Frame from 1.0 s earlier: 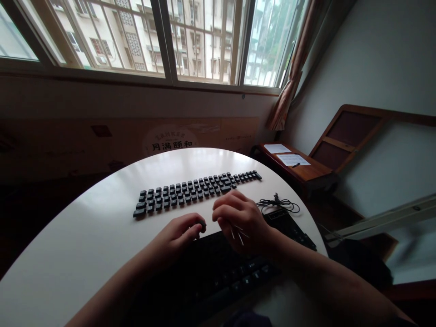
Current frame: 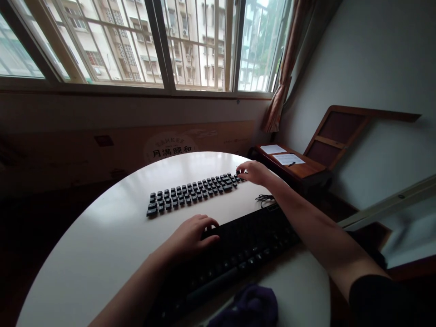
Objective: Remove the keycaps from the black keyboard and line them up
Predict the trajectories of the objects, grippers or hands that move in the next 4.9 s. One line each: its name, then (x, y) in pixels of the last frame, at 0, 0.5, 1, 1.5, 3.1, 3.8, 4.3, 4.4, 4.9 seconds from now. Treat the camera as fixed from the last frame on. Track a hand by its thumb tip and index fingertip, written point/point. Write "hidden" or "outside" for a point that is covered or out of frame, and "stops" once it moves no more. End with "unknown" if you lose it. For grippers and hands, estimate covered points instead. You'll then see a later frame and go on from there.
wire keycap puller: hidden hidden hidden hidden (304, 204) (312, 211) (320, 214) (308, 217) (220, 209)
small black keycap: (238, 174) (240, 184) (240, 185) (242, 181) (240, 185) stops
small black keycap: hidden hidden hidden hidden hidden hidden (293, 211) (284, 211) (198, 211)
left hand: (216, 239)/(218, 232) (217, 242)/(218, 230) (217, 242)/(219, 230) (217, 241)/(219, 230) (218, 240)/(219, 229) (218, 239)/(219, 229) (219, 239)/(219, 230) (219, 236)/(218, 228) (205, 215)/(201, 217)
right hand: (239, 178)/(236, 175) (244, 188)/(240, 182) (242, 185)/(240, 183) (242, 182)/(240, 179) (296, 206)/(295, 214) (302, 210)/(298, 216) (313, 210)/(306, 213) (308, 211)/(296, 214) (218, 209)/(209, 216)

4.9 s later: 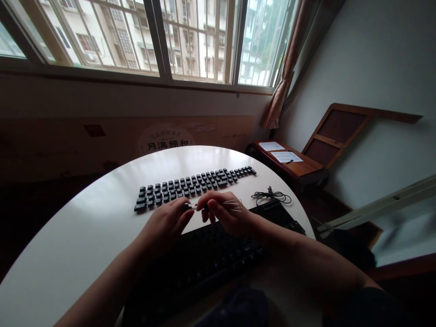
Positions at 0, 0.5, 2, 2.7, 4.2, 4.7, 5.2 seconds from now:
wire keycap puller: (210, 206) (224, 207) hidden hidden (231, 215) (159, 272) (168, 270)
small black keycap: (187, 207) (184, 206) (239, 179) (239, 180) hidden hidden hidden
left hand: (194, 211)/(191, 213) (185, 206)/(182, 222) (201, 218)/(189, 233) (202, 218)/(193, 234) (209, 229)/(200, 231) (181, 242)/(185, 238) (182, 249)/(188, 243)
right hand: (207, 206)/(198, 213) (213, 202)/(207, 199) (242, 182)/(239, 179) (241, 180)/(239, 178) (227, 219)/(219, 217) (137, 299)/(148, 293) (147, 297)/(155, 295)

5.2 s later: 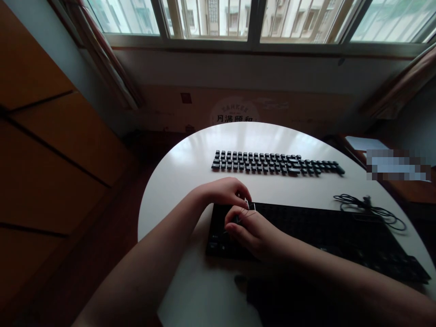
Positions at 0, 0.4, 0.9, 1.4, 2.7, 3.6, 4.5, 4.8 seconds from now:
wire keycap puller: (239, 218) (233, 233) (248, 217) (238, 222) (245, 222) (293, 204) (292, 231) (292, 229)
wide black keycap: hidden hidden hidden hidden hidden (268, 204) (214, 176) (215, 174)
left hand: (247, 208)/(250, 206) (248, 209)/(251, 206) (245, 207)/(251, 206) (248, 211)/(251, 207) (248, 210)/(251, 207) (266, 210)/(270, 203) (213, 178)/(213, 177) (214, 176)/(214, 174)
right hand: (224, 228)/(227, 230) (219, 247)/(225, 244) (236, 221)/(237, 225) (223, 231)/(226, 235) (229, 232)/(232, 233) (278, 208)/(279, 209) (276, 235)/(284, 235) (276, 231)/(284, 231)

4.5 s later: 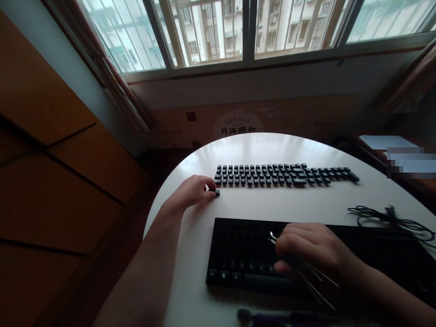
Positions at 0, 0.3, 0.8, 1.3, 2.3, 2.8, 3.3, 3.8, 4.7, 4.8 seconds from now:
wire keycap puller: (294, 259) (295, 258) (293, 256) (291, 253) (258, 248) (252, 259) (255, 264) (287, 227) (286, 228) (295, 221)
small black keycap: hidden hidden hidden hidden hidden hidden hidden (263, 231) (262, 221) (254, 206)
left hand: (216, 195)/(215, 193) (216, 193)/(216, 191) (218, 192)/(218, 188) (219, 191)/(219, 188) (261, 213)/(251, 216) (261, 217)/(250, 218) (260, 216)/(251, 218) (259, 209)/(257, 210) (261, 228)/(262, 222) (254, 210)/(257, 205)
right hand: (276, 265)/(286, 263) (275, 259)/(287, 259) (274, 258)/(286, 257) (274, 254)/(282, 253) (242, 256)/(247, 259) (237, 269)/(243, 272) (238, 273)/(244, 272) (269, 232)/(273, 234) (274, 233)/(280, 232) (278, 224)/(283, 225)

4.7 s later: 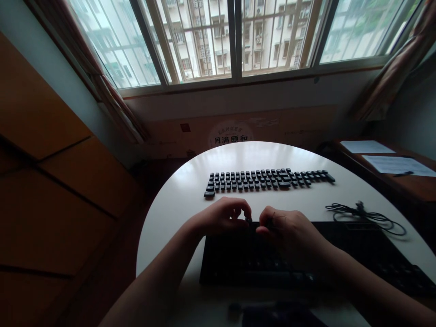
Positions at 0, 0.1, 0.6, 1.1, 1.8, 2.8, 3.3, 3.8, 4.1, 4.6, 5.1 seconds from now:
wire keycap puller: (268, 224) (275, 218) (273, 219) (273, 224) (271, 225) (272, 226) (259, 236) (251, 242) (248, 258) (258, 247) (278, 217)
small black keycap: (249, 221) (242, 208) (222, 194) stops
small black keycap: hidden hidden hidden hidden hidden hidden hidden hidden hidden (236, 259) (262, 221)
left hand: (249, 227)/(250, 222) (243, 212)/(245, 207) (222, 195)/(226, 195) (220, 197)/(225, 196) (218, 195)/(220, 191) (217, 196)/(219, 189) (248, 210)/(243, 213) (255, 219)/(248, 222) (254, 219)/(248, 222) (253, 218)/(247, 223) (257, 217)/(260, 215)
right hand: (258, 229)/(264, 229) (261, 222)/(267, 223) (260, 221)/(263, 223) (260, 227)/(264, 228) (258, 231)/(264, 230) (259, 232)/(265, 231) (249, 243)/(252, 249) (239, 251)/(243, 255) (235, 267)/(242, 270) (242, 253)/(247, 256) (265, 222)/(271, 223)

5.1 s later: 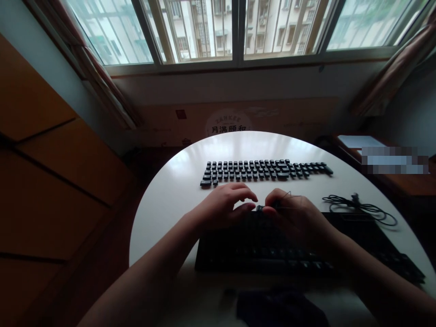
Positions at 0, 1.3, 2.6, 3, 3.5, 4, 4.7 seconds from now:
wire keycap puller: (277, 206) (265, 228) (266, 231) (266, 231) (270, 222) (258, 228) (254, 230)
small black keycap: (260, 210) (216, 171) (223, 182) stops
left hand: (254, 206)/(257, 204) (216, 172)/(220, 170) (221, 184)/(223, 181) (219, 183)/(221, 181) (213, 168)/(214, 168) (254, 207)/(251, 209) (254, 209)/(247, 213)
right hand: (264, 211)/(269, 212) (249, 236)/(259, 231) (251, 236)/(263, 231) (252, 236)/(264, 231) (257, 229)/(263, 226) (245, 238)/(249, 240) (240, 241)/(247, 246)

